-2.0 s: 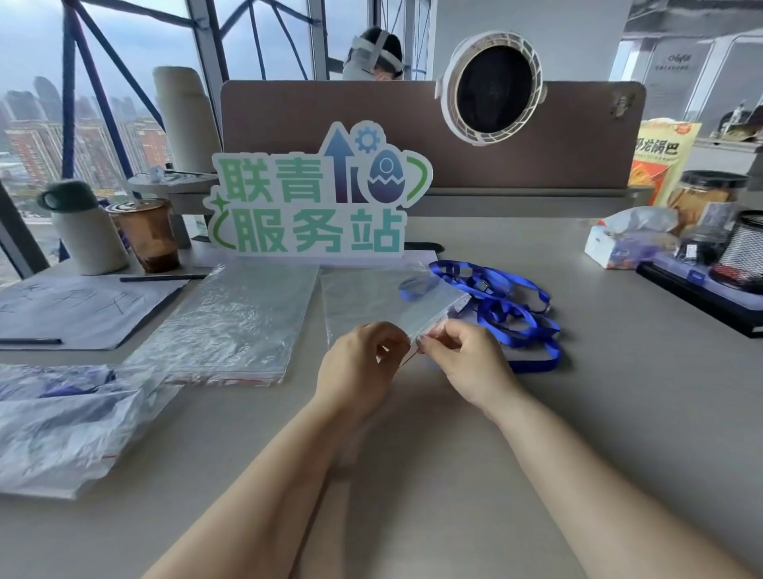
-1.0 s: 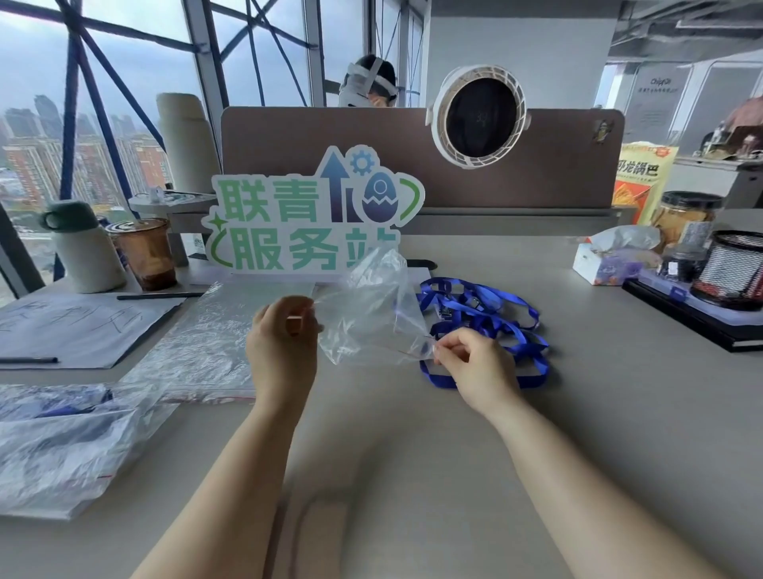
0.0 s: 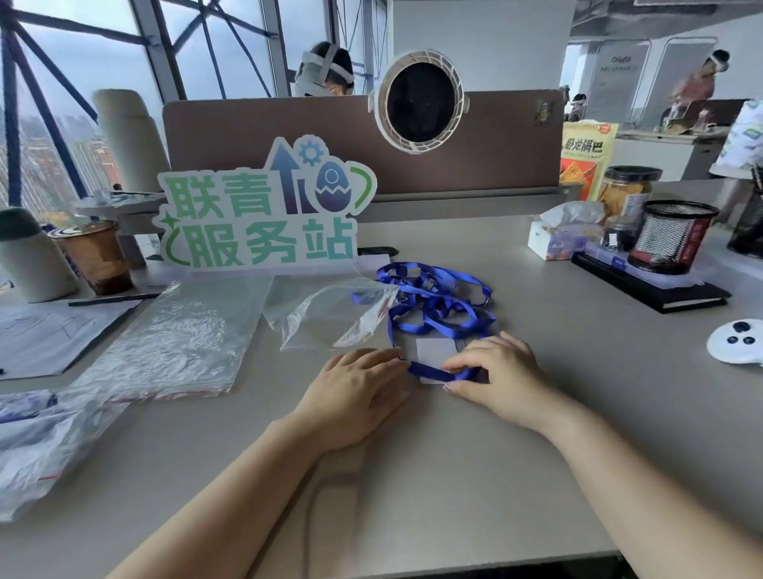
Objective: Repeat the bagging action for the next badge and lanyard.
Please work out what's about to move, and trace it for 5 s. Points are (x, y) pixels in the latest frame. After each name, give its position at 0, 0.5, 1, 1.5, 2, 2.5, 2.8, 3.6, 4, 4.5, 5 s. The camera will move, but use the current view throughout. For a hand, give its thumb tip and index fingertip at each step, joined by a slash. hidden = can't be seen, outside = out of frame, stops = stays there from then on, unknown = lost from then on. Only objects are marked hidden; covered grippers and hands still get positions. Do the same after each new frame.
clear badge holder with white card: (435, 356) (434, 376) (432, 388) (423, 392) (422, 392) (433, 386) (427, 374) (383, 364) (380, 370) (378, 379) (373, 388)
blue lanyard with white clip: (435, 295) (435, 295) (435, 295) (449, 302) (458, 286) (496, 296) (451, 337) (471, 351) (427, 331) (415, 349) (406, 351)
blue lanyard with metal clip: (444, 334) (439, 354) (454, 359) (462, 361) (462, 361) (462, 361) (502, 367) (510, 357) (512, 357) (471, 365) (471, 365)
left hand: (407, 389)/(412, 364) (418, 409)/(407, 396) (409, 363)/(404, 330) (422, 365)/(405, 331) (412, 372)/(385, 351) (408, 371)/(412, 353) (438, 393)/(413, 363) (378, 372)/(370, 353) (390, 384)/(362, 340) (386, 395)/(353, 341) (382, 408)/(353, 359)
right hand: (441, 378)/(440, 363) (476, 374)/(472, 375) (455, 321)/(450, 316) (478, 303)/(470, 296) (482, 278)/(490, 275) (510, 271)/(514, 269) (461, 358)/(464, 353) (487, 344)/(449, 343) (436, 323)/(415, 309) (420, 341)/(411, 342) (412, 346)/(405, 346)

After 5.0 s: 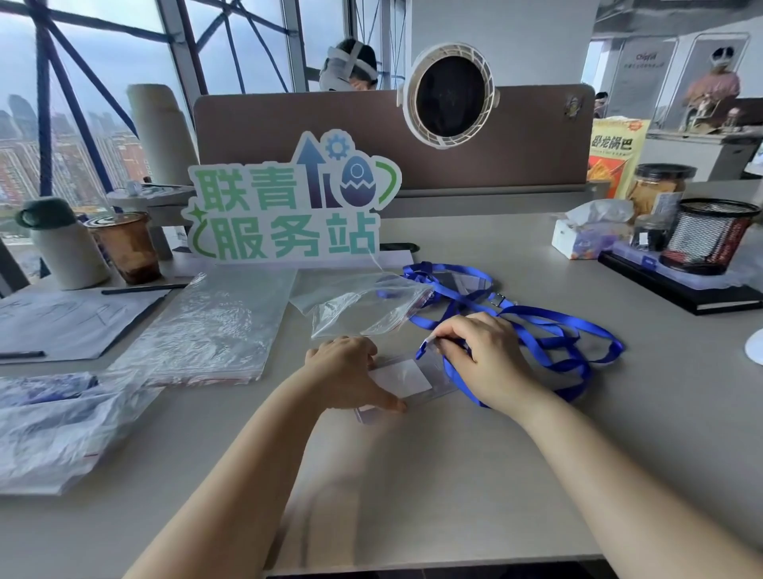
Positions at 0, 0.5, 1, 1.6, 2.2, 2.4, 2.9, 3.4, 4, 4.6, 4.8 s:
clear badge holder with white card: (399, 381) (392, 362) (394, 389) (368, 337) (396, 347) (397, 350) (386, 347) (360, 320) (405, 344) (399, 323) (399, 322)
blue lanyard with white clip: (429, 346) (421, 356) (429, 339) (411, 340) (433, 330) (430, 329) (427, 309) (380, 306) (432, 325) stops
left hand: (409, 400)/(379, 352) (407, 373)/(389, 334) (409, 363)/(400, 357) (363, 309)/(356, 313) (396, 335)/(394, 334) (400, 334)/(398, 332) (399, 323)/(390, 299) (340, 296)/(335, 297) (408, 332)/(406, 323) (346, 316)/(329, 289) (338, 313)/(337, 295)
right hand: (439, 340)/(433, 340) (427, 335)/(417, 338) (426, 332)/(425, 328) (426, 348)/(415, 343) (413, 326)/(417, 319) (409, 323)/(410, 317) (441, 303)/(434, 297) (424, 342)/(416, 342) (418, 331)/(431, 308) (437, 316)/(439, 306) (436, 318)/(439, 309)

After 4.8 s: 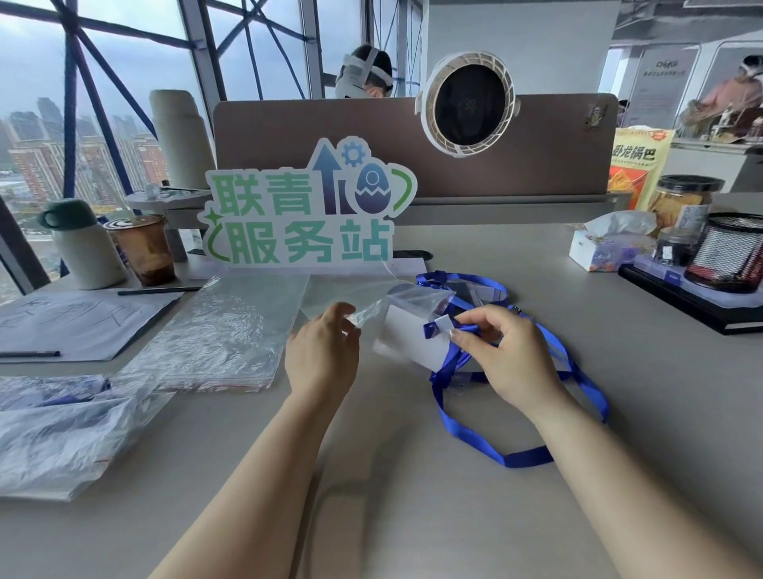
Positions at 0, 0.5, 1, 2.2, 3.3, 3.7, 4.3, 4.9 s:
clear zip bag: (376, 304) (395, 305) (407, 316) (379, 201) (363, 160) (349, 512) (365, 394) (376, 371)
clear badge holder with white card: (412, 334) (437, 325) (436, 322) (431, 288) (391, 261) (376, 346) (382, 334) (384, 334)
blue lanyard with white clip: (451, 338) (459, 345) (431, 350) (369, 264) (349, 270) (350, 333) (363, 320) (379, 318)
left hand: (350, 322)/(350, 304) (402, 342)/(421, 331) (425, 373)/(428, 322) (290, 128)/(299, 132) (273, 141)/(287, 138) (304, 450)/(312, 446) (361, 363)/(360, 324) (376, 330)/(373, 303)
right hand: (452, 331)/(455, 322) (473, 315)/(489, 318) (459, 336)/(455, 329) (468, 123)/(461, 125) (478, 146)/(475, 142) (459, 449)/(464, 439) (405, 350)/(413, 311) (387, 328)/(389, 300)

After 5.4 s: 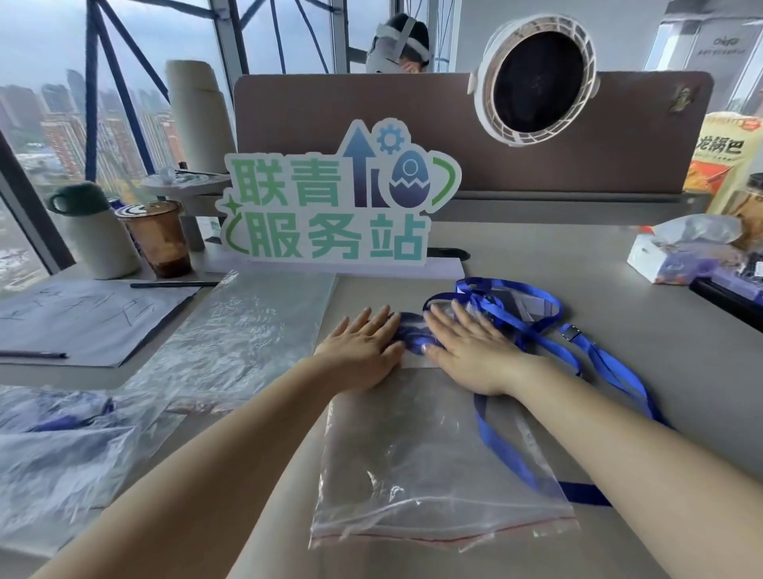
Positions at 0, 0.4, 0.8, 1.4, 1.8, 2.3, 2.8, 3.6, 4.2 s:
clear zip bag: (429, 430) (424, 436) (437, 437) (422, 477) (424, 468) (423, 468) (421, 482) (428, 489) (429, 495)
clear badge holder with white card: (415, 352) (417, 356) (423, 371) (426, 421) (427, 416) (425, 416) (426, 428) (429, 431) (428, 436)
blue lanyard with white clip: (412, 333) (393, 338) (396, 353) (394, 404) (395, 397) (393, 399) (392, 410) (398, 415) (393, 419)
left hand: (401, 341)/(399, 309) (402, 379)/(410, 339) (410, 461)/(423, 405) outside/(440, 518) outside/(443, 525) outside/(447, 524) outside/(453, 525) outside/(383, 520) outside/(328, 528)
right hand: (424, 343)/(424, 309) (432, 367)/(429, 331) (464, 430)/(450, 385) outside/(454, 519) (490, 577)/(452, 525) outside/(449, 522) outside/(441, 522) outside/(533, 527) outside/(538, 539)

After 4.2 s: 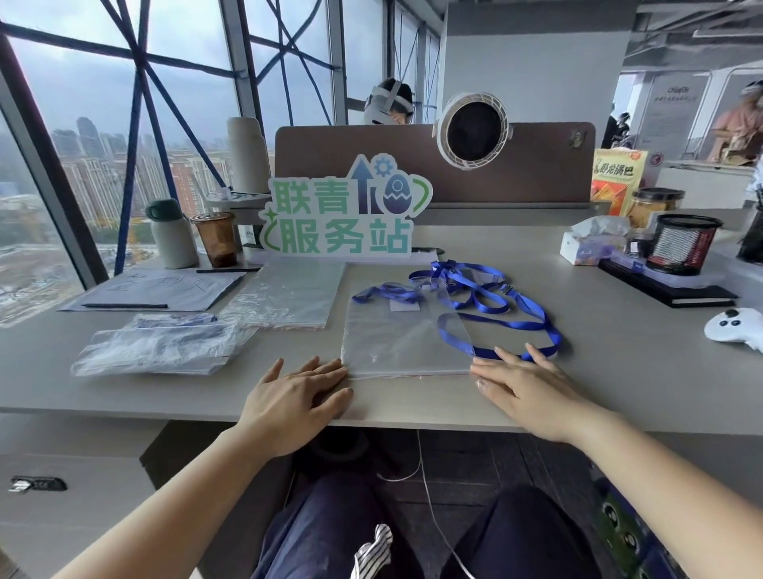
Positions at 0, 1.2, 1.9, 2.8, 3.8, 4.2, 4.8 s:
clear zip bag: (405, 332) (412, 319) (401, 309) (411, 318) (351, 283) (215, 286) (171, 298)
blue lanyard with white clip: (386, 294) (392, 293) (391, 293) (399, 302) (320, 276) (195, 258) (137, 269)
left hand: (347, 388)/(352, 361) (391, 334)/(387, 321) (375, 340)/(374, 323) (365, 310)/(347, 305) (305, 260)/(302, 262) (169, 251)/(181, 249) (118, 267)/(140, 266)
right hand: (480, 379)/(466, 366) (456, 312)/(466, 313) (451, 319)/(445, 324) (446, 305)/(461, 302) (401, 277)/(401, 275) (274, 292)/(278, 297) (221, 304)/(227, 309)

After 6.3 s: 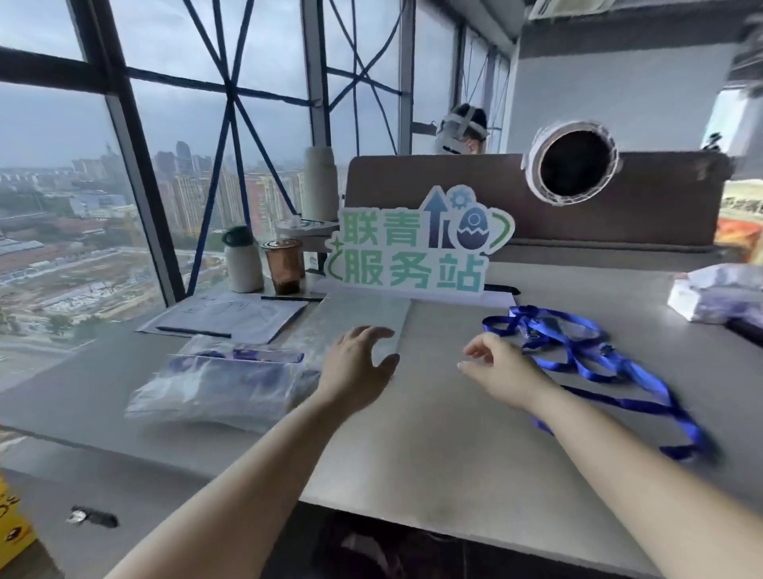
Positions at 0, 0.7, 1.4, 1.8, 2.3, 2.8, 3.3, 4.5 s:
clear zip bag: (358, 325) (364, 330) (387, 326) (469, 326) (484, 325) (488, 323) (493, 324) (472, 336)
left hand: (395, 353)/(392, 329) (423, 367)/(392, 352) (423, 349)/(426, 351) (498, 338)/(500, 328) (476, 355)/(481, 348) (480, 355)/(487, 353) (505, 364)/(493, 363) (415, 318)/(417, 320)
right hand: (457, 362)/(464, 352) (534, 385)/(534, 369) (490, 375)/(482, 365) (515, 317)/(504, 347) (536, 328)/(530, 343) (510, 336)/(510, 352) (505, 340)/(503, 353) (532, 357)/(542, 368)

